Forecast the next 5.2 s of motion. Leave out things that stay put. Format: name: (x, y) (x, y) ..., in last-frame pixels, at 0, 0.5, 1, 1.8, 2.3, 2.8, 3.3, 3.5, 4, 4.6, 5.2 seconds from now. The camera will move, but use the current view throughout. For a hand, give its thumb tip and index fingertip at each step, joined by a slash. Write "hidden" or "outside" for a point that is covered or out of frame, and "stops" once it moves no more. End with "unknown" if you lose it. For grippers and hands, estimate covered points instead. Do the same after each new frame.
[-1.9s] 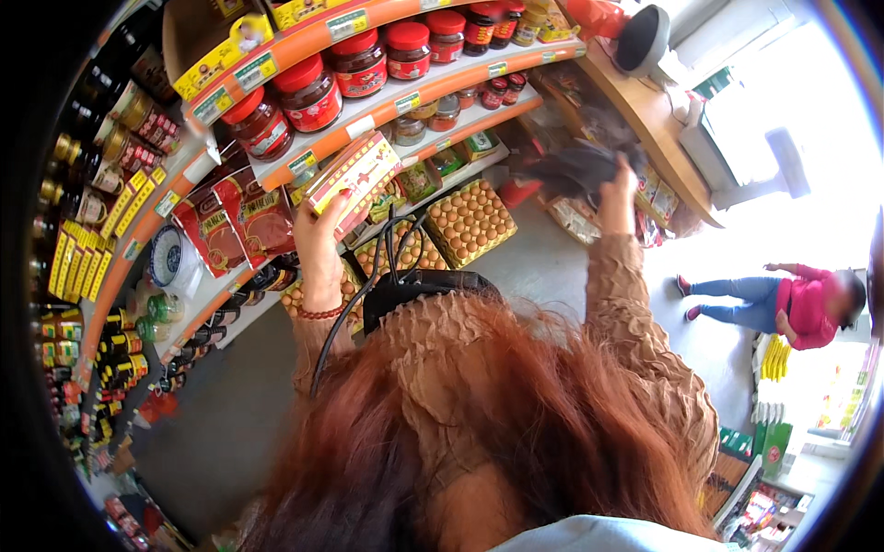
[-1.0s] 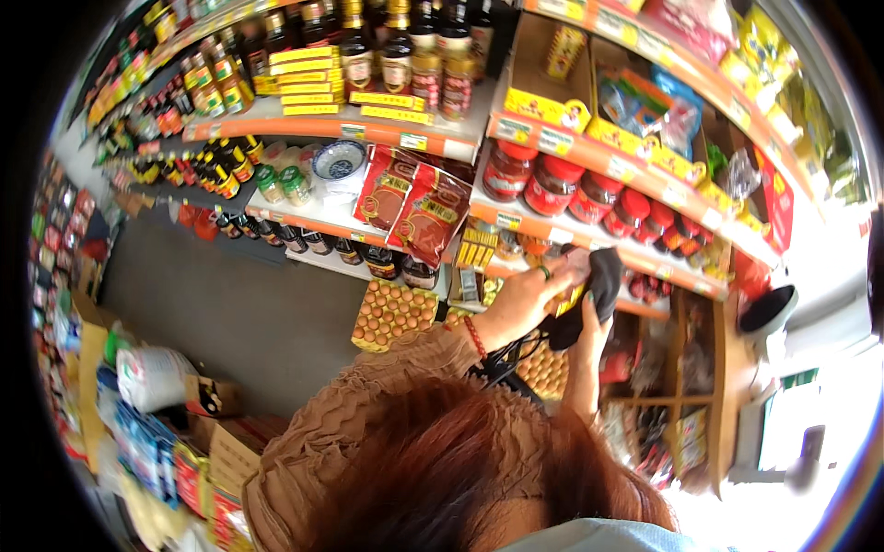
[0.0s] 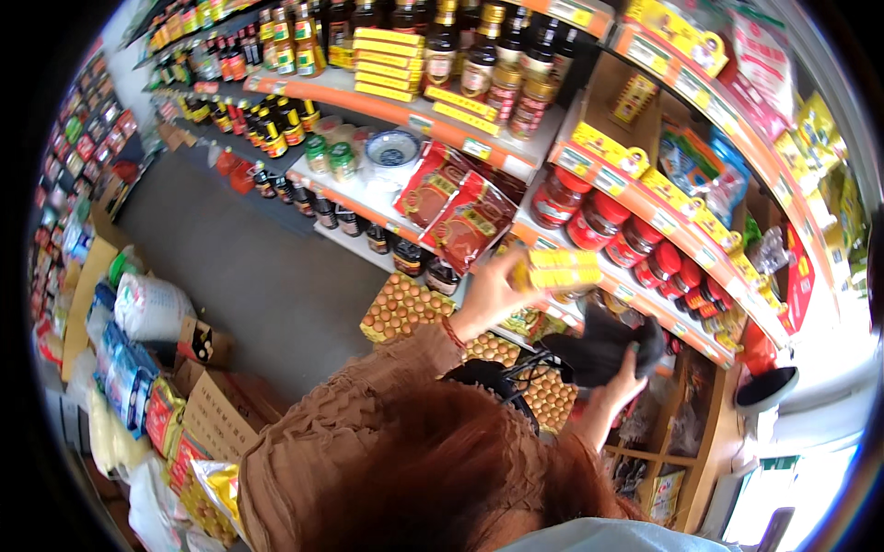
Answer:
black cloth: (605, 348) (625, 407) (595, 428) (602, 426) (577, 494) (586, 471) (635, 424) (646, 360) (590, 299) (573, 311) (612, 310)
pair of yellow seasoning boxes: (557, 269) (306, 106) (325, 75) stops
pair of yellow seasoning boxes: (633, 101) (633, 101) (633, 101) (633, 101) (633, 101) (629, 99) (662, 208) (645, 260) (572, 283) (550, 279) (597, 280)
left hand: (538, 287)/(528, 251) (292, 107)/(294, 108) (315, 63)/(313, 76) (603, 106)/(618, 103) (636, 88)/(643, 78) (616, 89)/(623, 78) (605, 191)/(614, 158) (614, 266)/(625, 232) (576, 296)/(587, 260) (551, 291)/(550, 257) (590, 280)/(587, 260)
right hand: (628, 347)/(643, 336) (653, 409)/(656, 404) (636, 435)/(639, 433) (637, 438)/(645, 435) (602, 506)/(600, 497) (611, 484)/(613, 482) (638, 429)/(645, 422) (642, 373)/(660, 360) (567, 313)/(609, 276) (573, 317)/(599, 281) (634, 298)/(629, 291)

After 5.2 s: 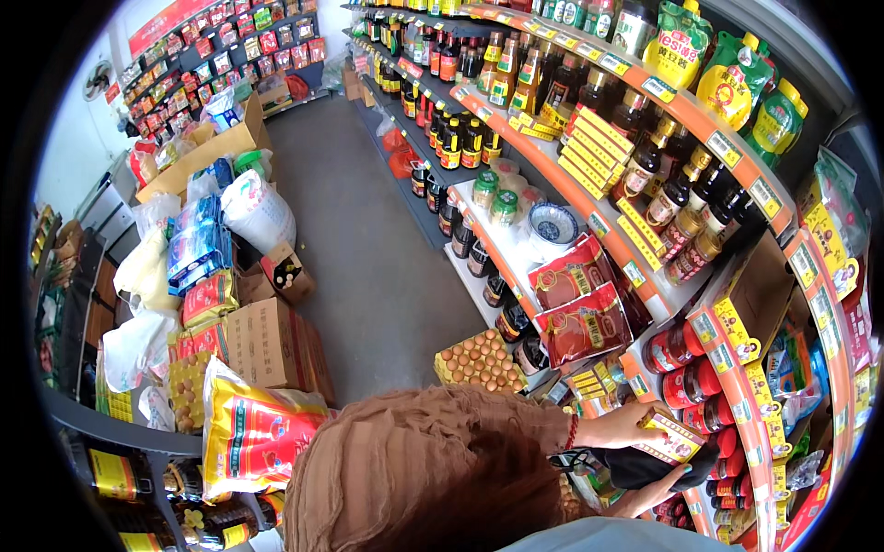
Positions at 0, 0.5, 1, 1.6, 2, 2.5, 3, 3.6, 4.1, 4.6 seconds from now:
black cloth: (660, 466) (666, 466) (655, 473) (650, 484) (647, 493) (648, 499) (643, 495) (623, 529) outside outside
pair of yellow seasoning boxes: (668, 437) (673, 439) (659, 436) (645, 454) (645, 455) (651, 454) (631, 454) (750, 289) (761, 270) (759, 264)
left hand: (663, 434)/(670, 416) (665, 440)/(671, 423) (635, 447)/(655, 422) (635, 458)/(653, 433) (639, 451)/(659, 424) (650, 436)/(659, 436) (642, 439)/(646, 435) (731, 291)/(746, 261) (758, 261)/(767, 238) (755, 256)/(771, 238)
right hand: (684, 466)/(683, 457) (690, 459)/(691, 452) (671, 464)/(690, 458) (650, 479)/(667, 474) (640, 491)/(666, 481) (631, 494)/(668, 485) (623, 496)/(661, 482) (625, 530)/(648, 528) outside outside

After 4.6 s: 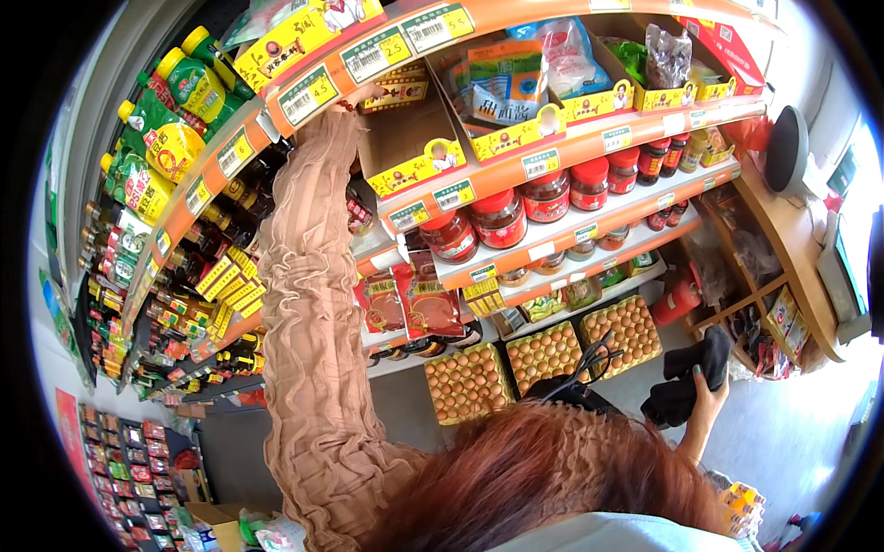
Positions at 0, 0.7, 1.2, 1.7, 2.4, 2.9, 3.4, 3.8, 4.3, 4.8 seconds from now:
black cloth: (691, 375) (684, 378) (683, 376) (687, 348) (681, 363) (653, 314) (651, 307) (647, 313) (624, 320) (653, 324)
bunch of yellow seasoning boxes: (311, 263) (311, 263) (311, 263) (311, 263) (303, 257) (545, 269) (590, 317) (605, 293) (578, 310) (527, 238)
left hand: (383, 93)/(371, 65) (386, 88)/(380, 67) (395, 93)/(391, 75) (245, 296)/(224, 275) (303, 272)/(285, 249) (523, 275)/(533, 255) (581, 287)/(606, 300) (551, 258)/(567, 238) (572, 287)/(566, 281) (511, 260)/(497, 221)
right hand: (698, 369)/(711, 355) (691, 371)/(705, 356) (694, 369)/(709, 353) (700, 329)/(711, 315) (696, 347)/(708, 333) (662, 317)/(672, 288) (632, 345)/(647, 278) (634, 312)/(649, 263) (606, 320)/(622, 276) (661, 313)/(672, 281)

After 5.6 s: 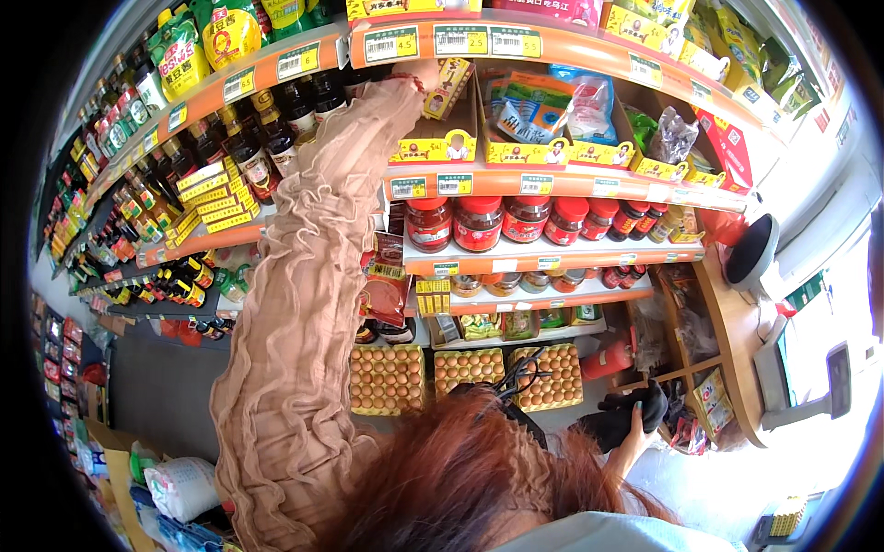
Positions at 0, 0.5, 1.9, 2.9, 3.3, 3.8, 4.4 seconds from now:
black cloth: (624, 415) (621, 418) (615, 443) (613, 441) (626, 442) (636, 416) (628, 413)
bunch of yellow seasoning boxes: (446, 88) (445, 90) (421, 86) (451, 97) (435, 97) stops
left hand: (441, 97)/(427, 73) (451, 89)/(436, 65) (430, 73)/(427, 61) (439, 75)/(434, 62) (444, 85)/(439, 61) (196, 179)/(179, 194) (166, 178)/(179, 181)
right hand: (639, 405)/(648, 398) (635, 408)/(646, 399) (632, 432)/(641, 426) (630, 431)/(639, 426) (637, 431)/(644, 423) (637, 405)/(641, 396) (627, 398)/(631, 389)

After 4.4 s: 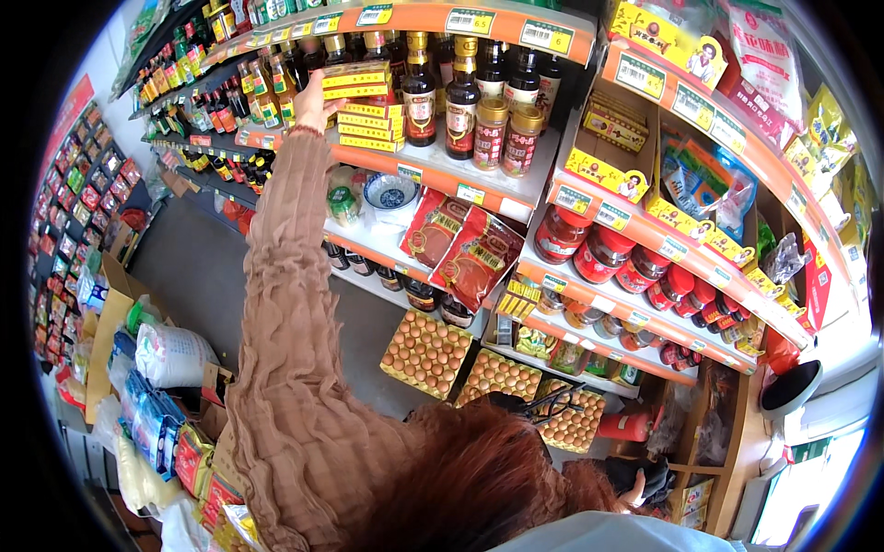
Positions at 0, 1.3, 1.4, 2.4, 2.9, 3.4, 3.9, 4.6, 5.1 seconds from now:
black cloth: (638, 482) (653, 403) (645, 399) (627, 493) (623, 498) (623, 496) (622, 508) (640, 501) (638, 486)
bunch of yellow seasoning boxes: (355, 80) (621, 383) (618, 375) (632, 133) (627, 137) (618, 140) stops
left hand: (320, 70)/(331, 79) (607, 395)/(641, 362) (601, 385)/(630, 355) (606, 136)/(609, 116) (612, 127)/(610, 126) (614, 156)/(617, 140) (619, 187)/(614, 174) (479, 124)/(480, 96) (358, 88)/(347, 106)
right hand: (645, 468)/(650, 462) (630, 409)/(664, 392) (627, 409)/(661, 396) (650, 493)/(656, 491) (647, 498)/(654, 495) (648, 499)/(651, 497) (643, 508)/(648, 504) (649, 486)/(650, 481) (649, 479)/(647, 473)

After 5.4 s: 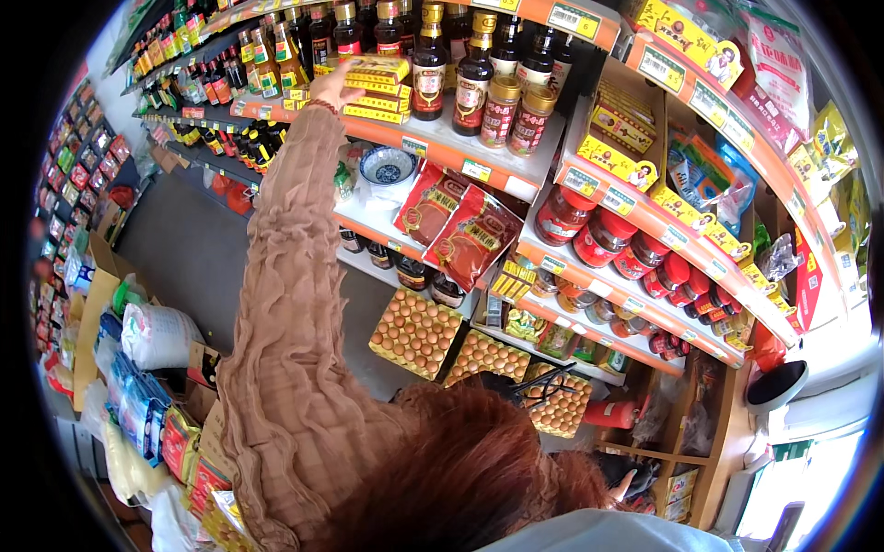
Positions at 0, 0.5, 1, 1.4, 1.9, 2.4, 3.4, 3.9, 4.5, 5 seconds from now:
black cloth: (626, 473) (629, 458) (623, 469) (617, 465) (605, 499) (608, 488) (623, 476) (630, 470) (634, 412) (621, 351)
bunch of yellow seasoning boxes: (370, 69) (363, 83) (348, 75) (613, 111) (630, 122) (626, 131) (609, 126) stops
bunch of yellow seasoning boxes: (377, 102) (377, 102) (377, 102) (377, 102) (377, 102) (377, 102) (377, 102) (362, 95) (507, 181) (593, 323)
left hand: (350, 61)/(344, 75) (354, 73)/(354, 80) (349, 75)/(341, 80) (582, 115)/(591, 87) (620, 103)/(617, 100) (625, 123)/(624, 119) (358, 77)/(334, 86) (341, 67)/(333, 80) (455, 174)/(459, 163) (589, 331)/(601, 280)
right hand: (637, 466)/(634, 459) (646, 457)/(648, 448) (634, 461)/(634, 452) (631, 469)/(634, 462) (617, 498)/(622, 493) (625, 491)/(621, 483) unknown

